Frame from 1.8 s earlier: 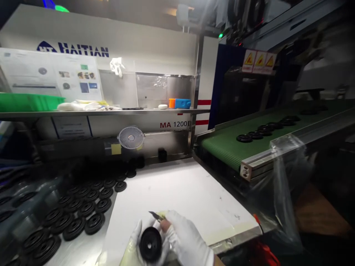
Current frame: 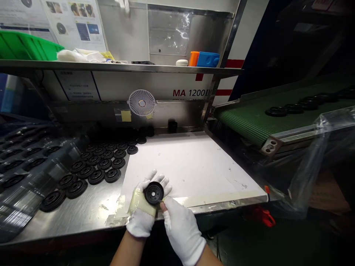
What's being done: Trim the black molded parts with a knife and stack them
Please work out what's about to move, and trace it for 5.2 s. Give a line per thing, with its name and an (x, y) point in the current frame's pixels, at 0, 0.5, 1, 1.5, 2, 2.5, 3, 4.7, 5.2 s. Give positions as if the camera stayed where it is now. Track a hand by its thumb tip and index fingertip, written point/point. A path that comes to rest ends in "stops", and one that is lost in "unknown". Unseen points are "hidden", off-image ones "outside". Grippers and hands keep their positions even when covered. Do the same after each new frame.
black round molded disc: (154, 193) (152, 191) (151, 192) (150, 192) (150, 194) (151, 195) (151, 195) (130, 166) (130, 166)
black round molded disc: (276, 112) (276, 112) (276, 112) (276, 112) (276, 112) (276, 112) (276, 112) hidden (246, 117)
utility knife: (159, 205) (157, 204) (156, 205) (154, 207) (155, 206) (156, 205) (157, 206) (270, 100) (254, 102)
right hand: (165, 203)/(163, 209) (163, 203)/(162, 209) (163, 202)/(160, 207) (161, 204)/(159, 210) (162, 205)/(160, 211) (163, 205)/(161, 213) (163, 207)/(160, 215) (269, 104)/(272, 103) (251, 111)/(252, 112)

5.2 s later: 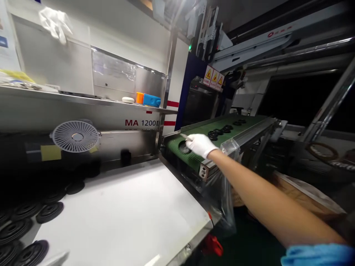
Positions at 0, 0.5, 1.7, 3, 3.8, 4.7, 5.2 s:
black round molded disc: (185, 147) hidden outside outside outside outside outside
utility knife: (186, 137) (115, 249) outside outside outside outside outside
right hand: (185, 145)/(186, 145) (116, 261)/(114, 264) outside outside outside outside outside

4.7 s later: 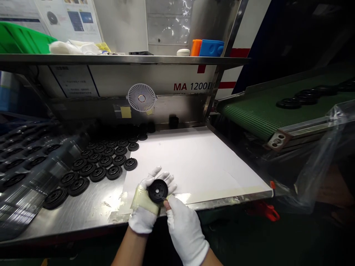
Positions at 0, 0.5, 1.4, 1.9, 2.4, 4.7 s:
black round molded disc: (158, 191) (158, 191) (159, 186) (175, 188) (172, 194) (156, 197)
utility knife: (164, 200) (163, 201) (179, 198) hidden hidden hidden
left hand: (155, 178)/(158, 169) (156, 177)/(158, 169) (166, 180)/(153, 168) (165, 168)/(169, 164) (163, 174)/(170, 168) (148, 183)/(150, 178)
right hand: (169, 203)/(167, 209) (169, 202)/(167, 210) (180, 196)/(178, 212) unknown

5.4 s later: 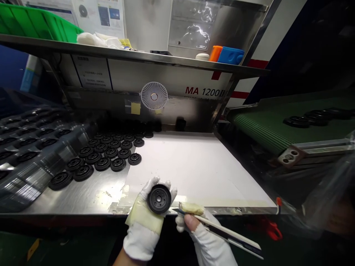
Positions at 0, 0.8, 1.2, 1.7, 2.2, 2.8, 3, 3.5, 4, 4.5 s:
black round molded disc: (159, 198) (160, 212) stops
utility knife: (219, 230) (210, 232) (210, 234) (208, 232) (207, 233) (205, 230) (203, 228) stops
left hand: (154, 191)/(153, 179) (155, 191)/(159, 188) (156, 193)/(160, 190) (157, 195)/(160, 190) (158, 198)/(159, 188) (161, 202)/(158, 188) (159, 202)/(158, 189) (156, 198)/(158, 189) stops
right hand: (185, 212)/(182, 209) (174, 212)/(176, 211) (175, 213)/(175, 215) (174, 213)/(173, 217) (174, 213)/(174, 218) (174, 212)/(174, 217) stops

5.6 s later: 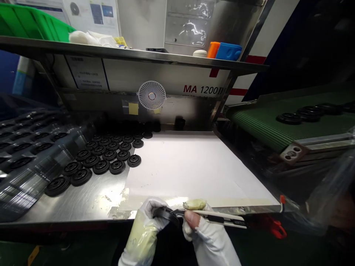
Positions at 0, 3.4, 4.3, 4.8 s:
black round molded disc: (169, 216) (105, 177) stops
black round molded disc: (289, 118) (187, 197) (166, 177) (157, 177)
utility knife: (214, 217) (191, 177) (178, 177) (164, 183)
left hand: (170, 215)/(165, 207) (174, 195)/(177, 186) (168, 161)/(169, 161) (153, 162)/(153, 158)
right hand: (186, 207)/(185, 207) (192, 185)/(195, 189) (182, 181)/(180, 186) (166, 185)/(166, 191)

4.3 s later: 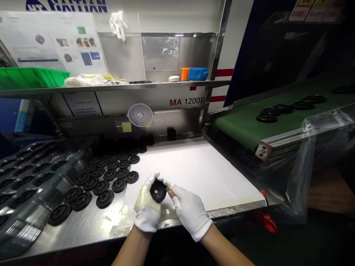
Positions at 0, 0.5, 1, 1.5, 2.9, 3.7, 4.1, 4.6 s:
black round molded disc: (158, 191) (150, 191) (145, 194) (144, 195) stops
utility knife: (168, 189) (157, 197) (154, 200) (151, 204) (156, 202) (155, 204) (151, 206) (151, 207)
left hand: (157, 176)/(158, 176) (145, 179)/(145, 175) (142, 181)/(142, 179) (141, 185)/(143, 176) (145, 183)/(145, 180) (145, 184)/(149, 176) (142, 183)/(143, 177) (143, 184)/(143, 180)
right hand: (172, 193)/(171, 197) (159, 198)/(160, 204) (157, 201)/(156, 209) (154, 203)/(154, 211) (159, 205)/(158, 211) (158, 206)/(157, 212) (155, 207)/(154, 214) (156, 210)/(155, 216)

